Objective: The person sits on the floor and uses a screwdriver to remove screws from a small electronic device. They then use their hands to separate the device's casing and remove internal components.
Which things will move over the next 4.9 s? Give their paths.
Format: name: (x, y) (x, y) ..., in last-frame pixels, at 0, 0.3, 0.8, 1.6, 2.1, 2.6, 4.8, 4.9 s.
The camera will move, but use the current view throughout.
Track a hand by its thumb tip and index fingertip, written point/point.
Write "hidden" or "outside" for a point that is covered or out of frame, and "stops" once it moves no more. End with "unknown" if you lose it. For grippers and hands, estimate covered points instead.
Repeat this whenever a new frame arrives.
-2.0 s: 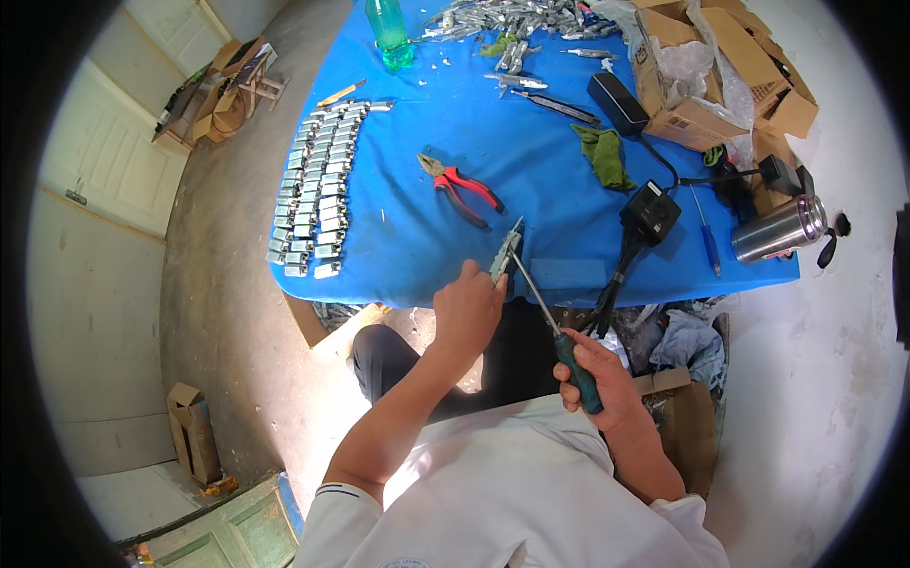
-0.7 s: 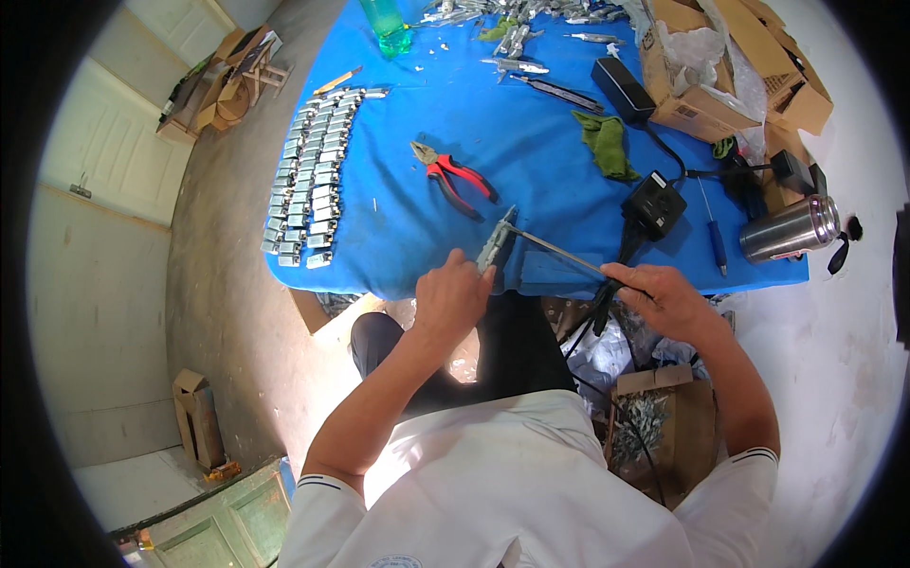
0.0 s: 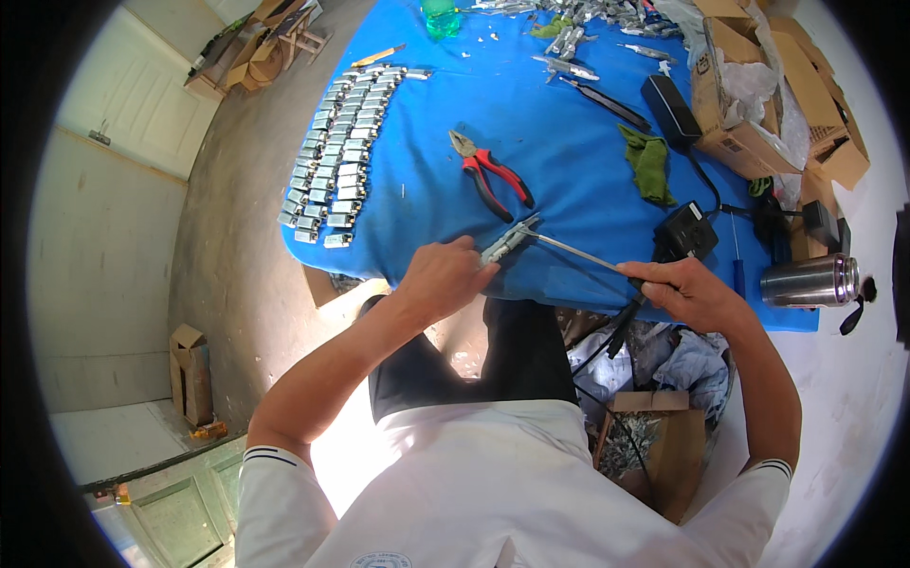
green-handled screwdriver: (611, 267) (613, 265) (606, 260) (603, 271) (605, 265) (600, 255) (595, 269) (595, 252)
right hand: (648, 292)/(626, 270) (649, 289)/(627, 267) (644, 283)/(623, 261) (636, 288)/(615, 277) (635, 276)/(611, 266) (636, 273)/(609, 250) (625, 283)/(606, 269) (629, 270)/(610, 254)

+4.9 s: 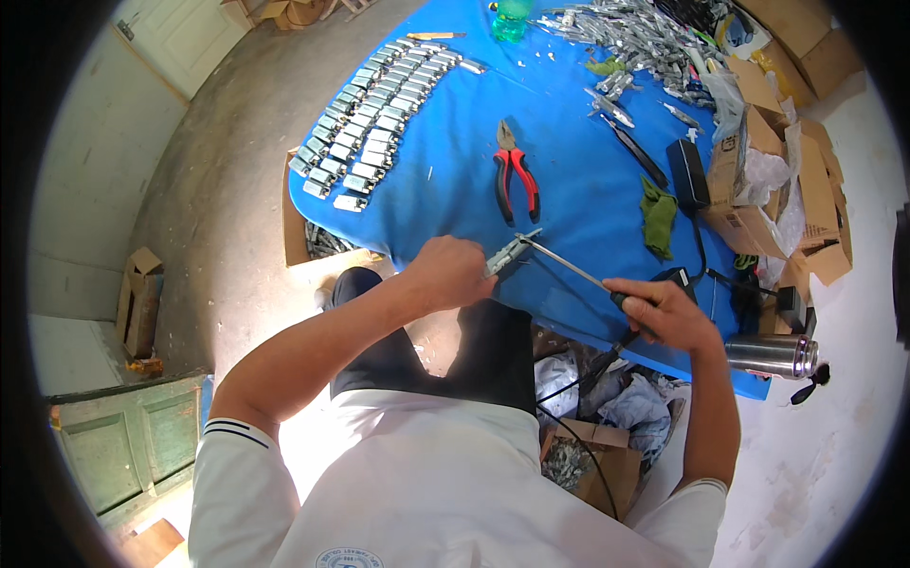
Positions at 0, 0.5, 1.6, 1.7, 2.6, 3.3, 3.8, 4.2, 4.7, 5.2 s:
green-handled screwdriver: (597, 283) (610, 227) (545, 156) (540, 155) (516, 153) (619, 199) (604, 229) (573, 296) (553, 311) (531, 312)
small silver metal device: (506, 256) (507, 252) (500, 250) (499, 250) (504, 246) (503, 237) stops
left hand: (489, 280)/(464, 279) (492, 281)/(466, 281) (501, 279)/(467, 292) (502, 279)/(468, 291) (509, 275)/(478, 284) (505, 266)/(475, 279) stops
right hand: (625, 305)/(609, 288) (640, 227)/(632, 222) (556, 77)/(565, 83) (548, 72)/(561, 77) (504, 89)/(520, 87) (694, 157)/(703, 143) (663, 205)/(685, 199) (589, 329)/(599, 295) (558, 349)/(561, 316) (526, 349)/(538, 317)

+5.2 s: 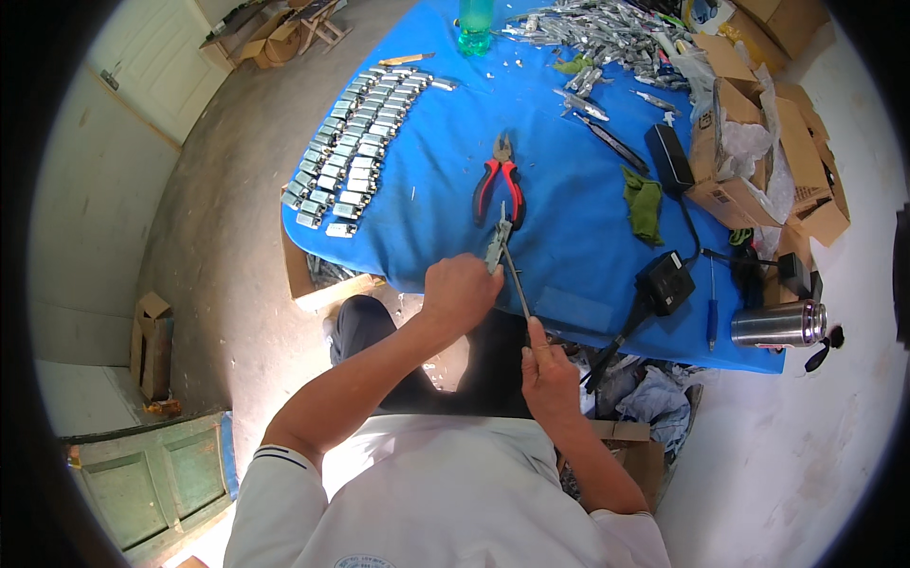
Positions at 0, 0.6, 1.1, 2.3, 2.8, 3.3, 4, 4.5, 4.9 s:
green-handled screwdriver: (528, 315) (506, 317) (510, 315) (516, 359) (489, 361) (504, 369) (564, 349) (550, 353) (546, 327)
small silver metal device: (496, 247) (495, 247) (492, 247) (477, 297) (476, 287) (476, 294) (474, 293) (464, 284) (458, 281)
left hand: (502, 272)/(476, 285) (499, 272)/(472, 283) (496, 277)/(462, 287) (472, 298)/(469, 341) (465, 291)/(466, 329) (463, 294)/(458, 337) (455, 291)/(451, 335) (447, 285)/(444, 327) (436, 282)/(443, 327)
right hand: (528, 352)/(535, 319) (497, 355)/(511, 323) (506, 352)/(517, 320) (524, 401)/(525, 367) (487, 397)/(494, 366) (510, 401)/(511, 372) (579, 402)/(587, 360) (578, 399)/(583, 366) (567, 374)/(583, 344)

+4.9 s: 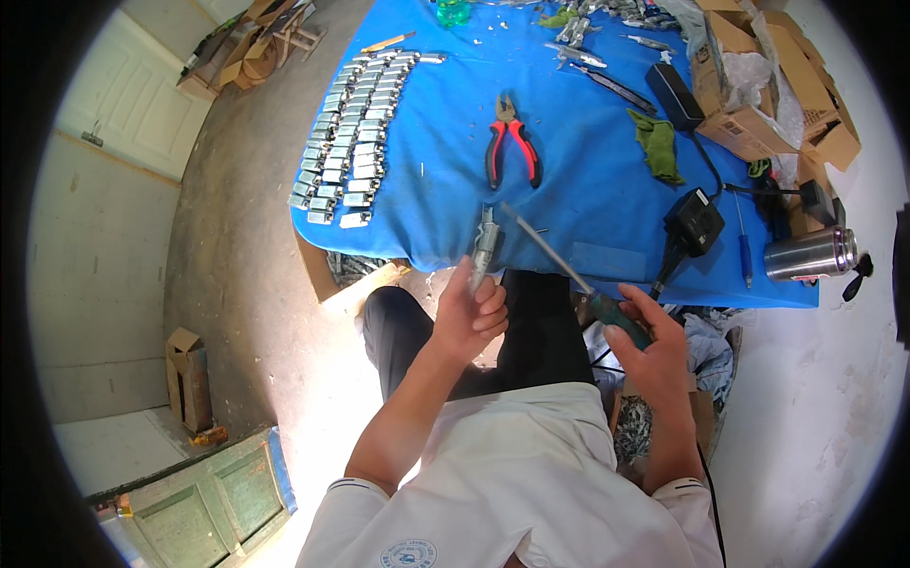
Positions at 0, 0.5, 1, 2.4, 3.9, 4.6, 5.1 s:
green-handled screwdriver: (582, 283) (519, 240) (491, 301) (596, 273) (578, 247) (589, 252) (585, 254)
small silver metal device: (483, 250) (511, 288) (516, 327) (491, 238) (493, 241) (488, 248) (489, 251)
left hand: (460, 256)/(475, 300) (498, 285)/(510, 337) (463, 286)/(508, 324) (470, 259)/(484, 275) (459, 253)/(487, 278) (452, 250)/(478, 280) (459, 249)/(474, 280)
right hand: (611, 329)/(622, 296) (516, 297)/(521, 289) (552, 348)/(540, 319) (644, 316)/(633, 276) (635, 269)/(612, 241) (638, 268)/(621, 245) (639, 277)/(615, 248)

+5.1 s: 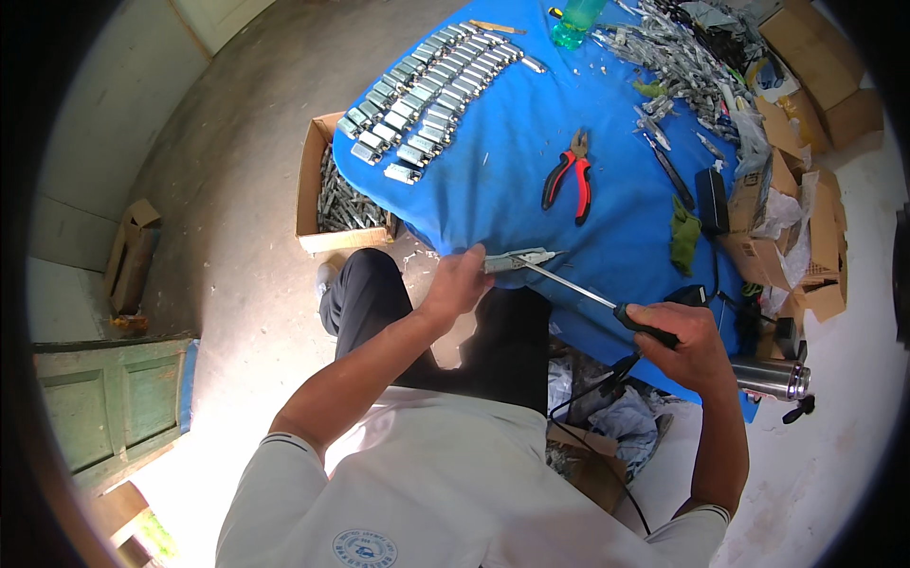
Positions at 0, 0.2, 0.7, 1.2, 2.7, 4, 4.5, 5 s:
green-handled screwdriver: (606, 302) (606, 302) (598, 309) (607, 300) (590, 320) (611, 304) (614, 310) (612, 311)
small silver metal device: (512, 261) (513, 260) (506, 264) (508, 270) (507, 272) (520, 278) stops
right hand: (641, 339)/(635, 308) (642, 340)/(635, 309) (629, 336)/(624, 314) (642, 329)/(635, 307) (619, 349)/(615, 327) (647, 333)/(640, 306) (648, 341)/(642, 313) (648, 341)/(643, 314)

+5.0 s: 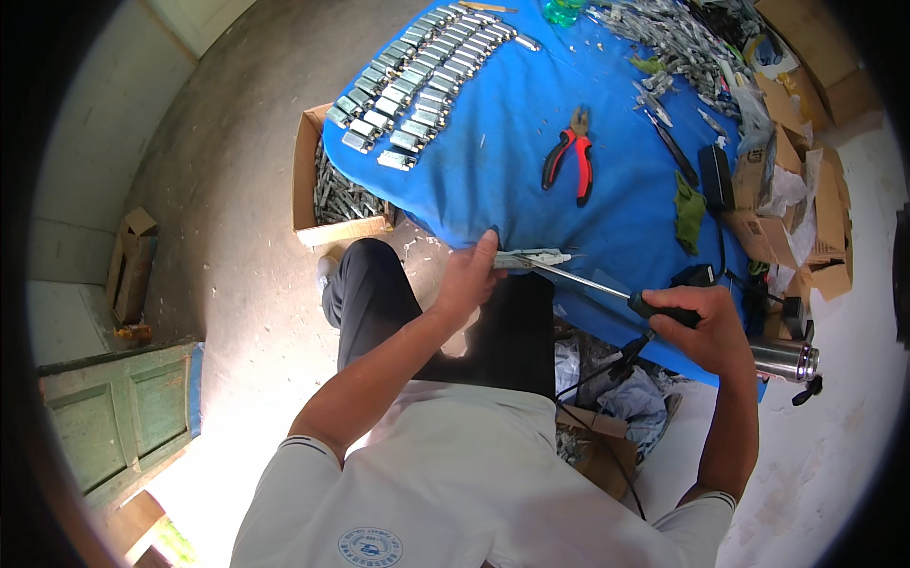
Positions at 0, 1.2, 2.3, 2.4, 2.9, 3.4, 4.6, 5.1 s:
green-handled screwdriver: (619, 294) (608, 308) (629, 305) (638, 312) (640, 312) (626, 315) (611, 317) (577, 327)
small silver metal device: (525, 258) (523, 259) (519, 257) (520, 258) (519, 261) (520, 257) (522, 246) (513, 244)
left hand: (490, 229)/(499, 273) (488, 227)/(496, 268) (487, 226)/(490, 270) (490, 226)/(491, 270) (488, 232)/(489, 275) (493, 248)/(489, 286) (526, 255)/(497, 285) (519, 253)/(492, 284)
right hand: (657, 323)/(651, 296) (638, 334)/(635, 310) (661, 342)/(659, 314) (667, 343)/(667, 314) (665, 346)/(665, 317) (645, 352)/(647, 330) (626, 351)/(629, 331) (608, 350)/(592, 339)

